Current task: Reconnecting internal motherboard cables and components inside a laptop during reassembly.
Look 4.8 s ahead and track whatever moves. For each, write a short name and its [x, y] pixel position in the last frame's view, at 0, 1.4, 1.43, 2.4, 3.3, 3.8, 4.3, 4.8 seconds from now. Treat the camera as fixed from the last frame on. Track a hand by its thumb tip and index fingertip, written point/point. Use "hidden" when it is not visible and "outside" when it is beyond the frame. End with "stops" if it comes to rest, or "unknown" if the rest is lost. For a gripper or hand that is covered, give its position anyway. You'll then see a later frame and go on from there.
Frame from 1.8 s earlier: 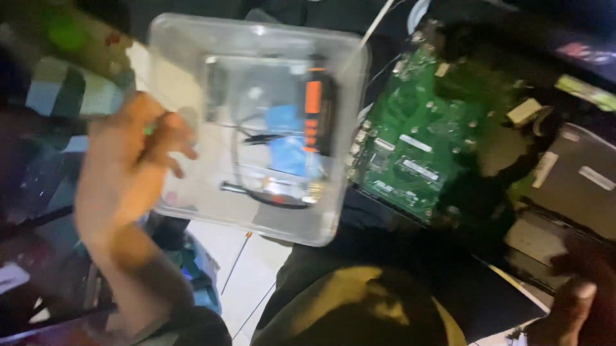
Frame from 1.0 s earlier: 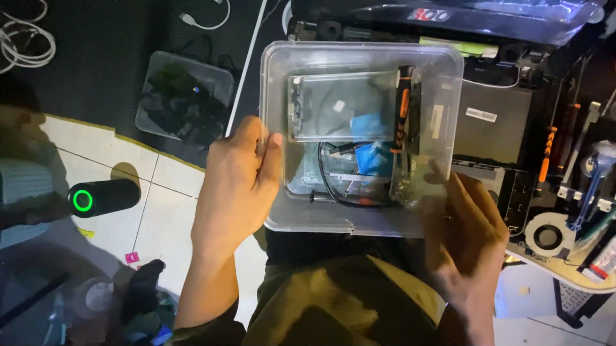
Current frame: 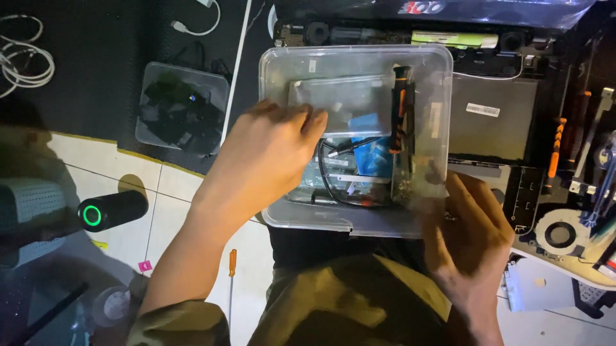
silver screwdriver with orange band: [354, 202] [354, 202] [354, 202] [303, 166] [321, 166] [340, 166] [335, 176] [338, 183]
left hand: [285, 136]/[318, 115] [311, 192]/[301, 190] [307, 187]/[296, 196] [249, 147]/[259, 151] [284, 146]/[281, 143] [288, 141]/[316, 144] [289, 139]/[310, 151] [288, 142]/[305, 156]
right hand: [428, 204]/[431, 168] [427, 199]/[428, 166] [426, 200]/[428, 167] [437, 192]/[457, 160] [403, 187]/[414, 188] [425, 196]/[433, 196] [452, 197]/[457, 194] [405, 217]/[418, 205]

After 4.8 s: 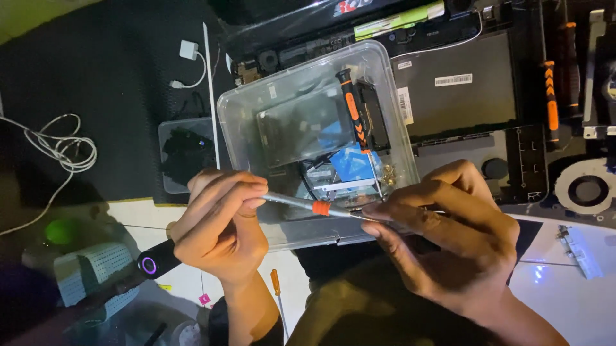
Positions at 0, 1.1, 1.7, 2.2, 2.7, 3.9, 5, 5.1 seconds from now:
silver screwdriver with orange band: [303, 204] [304, 220] [305, 212] [309, 207] [309, 200] [312, 195] stops
black and orange screwdriver: [356, 123] [356, 123] [356, 123] [356, 123] [356, 123] [356, 134] [287, 166] [281, 171]
left hand: [241, 182]/[261, 189] [241, 207]/[266, 203] [246, 196]/[277, 190] [260, 181]/[282, 178] [251, 187]/[277, 193] [321, 92]/[345, 82] [204, 147]/[237, 146] [207, 150]/[233, 150]
right hand: [365, 226]/[373, 211] [368, 229]/[379, 216] [362, 235]/[370, 226] [355, 244]/[360, 237] [518, 167]/[512, 154] [416, 209]/[408, 181] [396, 203]/[402, 179] [395, 205]/[403, 182]

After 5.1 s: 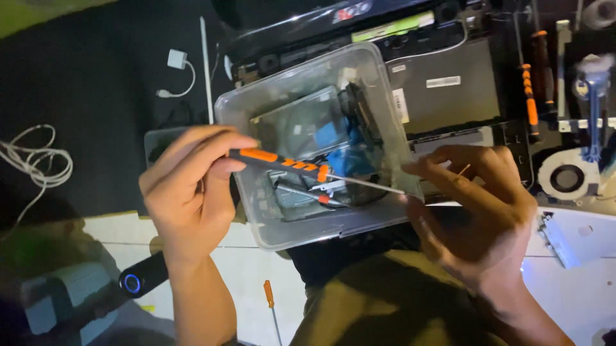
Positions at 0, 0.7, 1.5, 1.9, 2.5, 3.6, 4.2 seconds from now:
clear plastic container: [316, 146] [316, 146] [305, 148] [168, 220] [219, 284] [210, 280] [210, 280]
black and orange screwdriver: [292, 164] [283, 181] [323, 185] [228, 287] stops
long black cable: hidden hidden hidden hidden hidden [202, 124] [176, 117]
left hand: [223, 141]/[248, 141] [226, 156]/[248, 156] [236, 199]/[243, 183] [137, 279]/[146, 259] [217, 317]/[222, 311] [213, 128]/[204, 129] [155, 113]/[155, 108]
right hand: [403, 191]/[409, 169] [411, 207]/[423, 206] [373, 196]/[366, 194] [401, 199]/[398, 190] [420, 162]/[407, 158] [465, 170]/[462, 158] [338, 162]/[337, 98]

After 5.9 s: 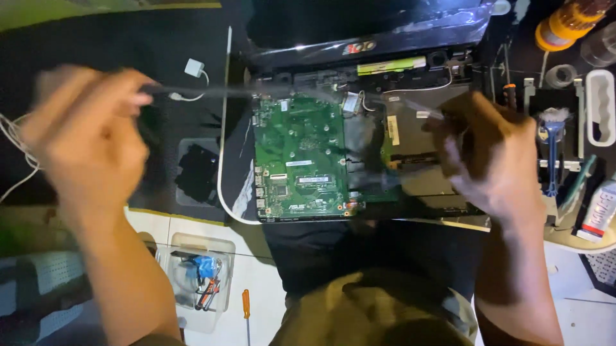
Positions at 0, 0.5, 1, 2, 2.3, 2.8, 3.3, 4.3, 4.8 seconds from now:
long black cable: [250, 93] [298, 136] [302, 143] [263, 139] [273, 154] [280, 152] [275, 146] [264, 137] [263, 143]
right hand: [446, 123]/[440, 126] [501, 160]/[522, 142] [466, 180]/[439, 176] [375, 169]/[376, 158] [377, 168]/[384, 160] [381, 167]/[381, 170] [518, 137]/[510, 145] [497, 112]/[508, 108] [505, 108]/[511, 111]

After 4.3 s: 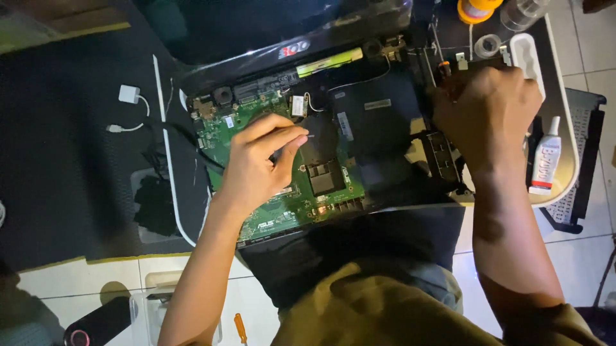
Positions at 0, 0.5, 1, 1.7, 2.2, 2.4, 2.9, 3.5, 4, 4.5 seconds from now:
black and orange screwdriver: [446, 77] [449, 77] [440, 133] [424, 231] [414, 234] [414, 232] [415, 233] [414, 228] [424, 204] [411, 218]
long black cable: [207, 159] [209, 164] [219, 171] [229, 183] [234, 184] [233, 184] [232, 186] [230, 187] [227, 195] [225, 198]
left hand: [304, 137]/[309, 131] [310, 157]/[314, 155] [328, 190]/[332, 179] [333, 196]/[332, 189] [335, 192]/[331, 192] [335, 191]/[330, 194] [335, 193]/[333, 190] [330, 192]/[326, 193] [327, 194]/[323, 191] [327, 194]/[321, 196]
right hand: [437, 86]/[445, 80] [443, 81]/[449, 82] [515, 151]/[530, 128] [382, 218]/[382, 221] [371, 223]/[373, 222] [368, 225]/[372, 223] [368, 225]/[374, 223] [372, 225]/[375, 217] [385, 210]/[394, 195] [382, 218]/[386, 208]

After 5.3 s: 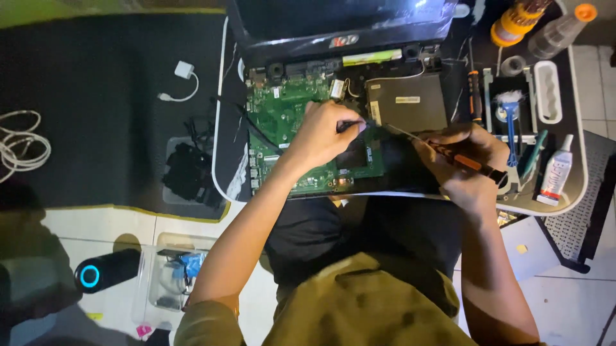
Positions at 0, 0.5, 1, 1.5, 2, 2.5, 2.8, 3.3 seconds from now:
long black cable: [265, 137] [263, 135] [264, 132] [266, 132] [272, 124] [281, 114] [278, 119] [275, 121]
right hand: [419, 147]/[435, 143] [414, 151]/[430, 143] [410, 145]/[422, 138] [413, 155]/[420, 140] [414, 153]/[424, 151] [415, 154]/[421, 152] [414, 158]/[417, 153] [415, 166]/[414, 161]

